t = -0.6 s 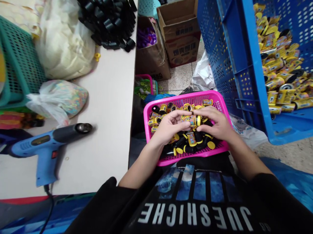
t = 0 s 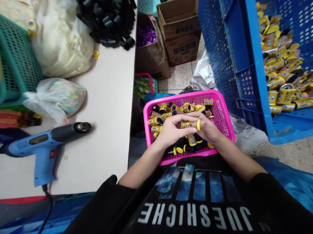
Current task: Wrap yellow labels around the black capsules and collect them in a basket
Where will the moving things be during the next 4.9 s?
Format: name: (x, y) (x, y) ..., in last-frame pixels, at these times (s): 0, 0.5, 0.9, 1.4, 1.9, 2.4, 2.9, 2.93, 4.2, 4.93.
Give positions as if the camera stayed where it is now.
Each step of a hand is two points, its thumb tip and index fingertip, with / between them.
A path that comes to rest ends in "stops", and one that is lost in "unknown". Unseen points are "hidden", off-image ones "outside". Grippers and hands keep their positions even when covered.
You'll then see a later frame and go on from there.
yellow label sleeve: (187, 125) (183, 108) hidden hidden hidden hidden hidden hidden hidden hidden
black capsule with yellow cap: (193, 125) (188, 107) hidden hidden hidden hidden hidden hidden hidden hidden
yellow label sleeve: hidden hidden (197, 118) (197, 112) (162, 100) (185, 119) (186, 120) (186, 121) (157, 106) hidden
black capsule with yellow cap: hidden hidden hidden hidden (203, 129) (207, 115) (198, 120) (198, 121) (162, 105) hidden
left hand: (198, 131)/(196, 120) (193, 111)/(190, 102) (192, 119)/(192, 112) (194, 110)/(191, 103) (159, 98)/(160, 96) (182, 118)/(182, 113) (189, 123)/(190, 114) (190, 124)/(190, 114) (168, 108)/(162, 99) (194, 136)/(200, 132)
right hand: (201, 121)/(187, 116) (208, 105)/(195, 106) (199, 117)/(198, 118) (204, 102)/(201, 98) (207, 133)/(200, 128) (206, 125)/(206, 114) (192, 130)/(197, 117) (192, 131)/(196, 117) (203, 105)/(202, 109) (195, 106)/(197, 108)

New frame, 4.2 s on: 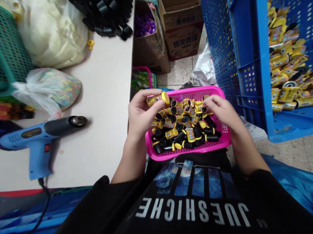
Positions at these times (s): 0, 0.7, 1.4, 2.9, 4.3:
yellow label sleeve: hidden (195, 104) (193, 107) (184, 109) (184, 114)
left hand: (166, 103)/(160, 92) (193, 132)/(199, 128) (186, 107)/(182, 112) (183, 110)/(176, 105) (192, 117)/(190, 108)
right hand: (203, 100)/(201, 105) (195, 101)/(197, 103) (202, 105)/(208, 108) (207, 105)/(209, 102) (199, 104)/(185, 100)

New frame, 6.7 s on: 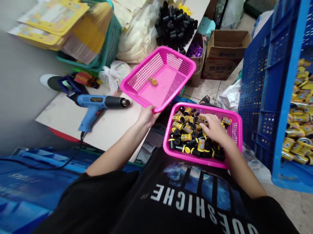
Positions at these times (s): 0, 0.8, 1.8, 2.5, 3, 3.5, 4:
yellow-labelled capsule: hidden hidden hidden (153, 85) (146, 91) stops
yellow-labelled capsule: hidden hidden hidden (177, 96) (169, 103) (170, 109) (178, 107)
right hand: (201, 124)/(199, 117) (186, 111)/(187, 105) (185, 110)/(185, 105) (175, 101)/(177, 94) (161, 110)/(160, 100) (160, 114)/(160, 105) (173, 112)/(174, 103)

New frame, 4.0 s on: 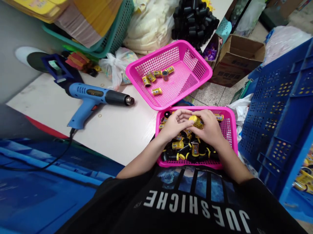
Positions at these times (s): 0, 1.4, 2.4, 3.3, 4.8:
yellow-labelled capsule: (196, 122) (197, 115) hidden hidden hidden
left hand: (195, 122)/(192, 114) (203, 114)/(200, 107) (179, 119)/(175, 115) (165, 128)/(171, 122) (165, 118)/(167, 115)
right hand: (189, 125)/(191, 115) (208, 116)/(198, 110) (192, 126)/(187, 123) (179, 119)/(182, 114) (163, 138)/(164, 133)

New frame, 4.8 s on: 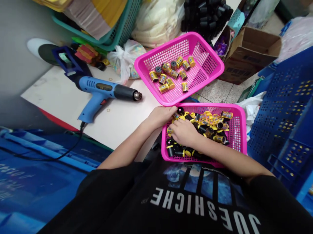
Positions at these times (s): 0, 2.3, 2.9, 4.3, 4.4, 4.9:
yellow-labelled capsule: hidden hidden hidden (187, 128) (175, 95) hidden
right hand: (171, 134)/(172, 130) (237, 135)/(228, 128) (225, 140)/(222, 134) (205, 94)/(205, 86) (197, 113)/(195, 106) (191, 88)/(193, 82)

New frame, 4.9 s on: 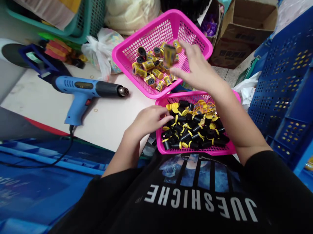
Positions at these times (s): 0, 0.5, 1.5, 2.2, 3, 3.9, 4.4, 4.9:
pink basket of black capsules: (198, 124) (204, 123) (209, 121) stops
yellow label sleeve: hidden hidden (202, 112) (207, 112) (185, 107) (197, 109) (204, 115) (206, 116)
black capsule with yellow cap: hidden hidden hidden hidden (202, 101) (206, 111) (210, 117) (212, 116)
left hand: (170, 111)/(165, 114) (170, 113)/(166, 115) (198, 114)/(198, 113) (209, 118)/(208, 106) (185, 103)/(183, 103) (198, 105)/(194, 108) (213, 120)/(209, 111) (217, 122)/(213, 112)
right hand: (173, 74)/(176, 67) (209, 117)/(208, 118) (210, 111)/(207, 106) (208, 114)/(207, 108) (202, 103)/(203, 98) (205, 117)/(207, 109) (220, 109)/(203, 107) (220, 110)/(204, 109)

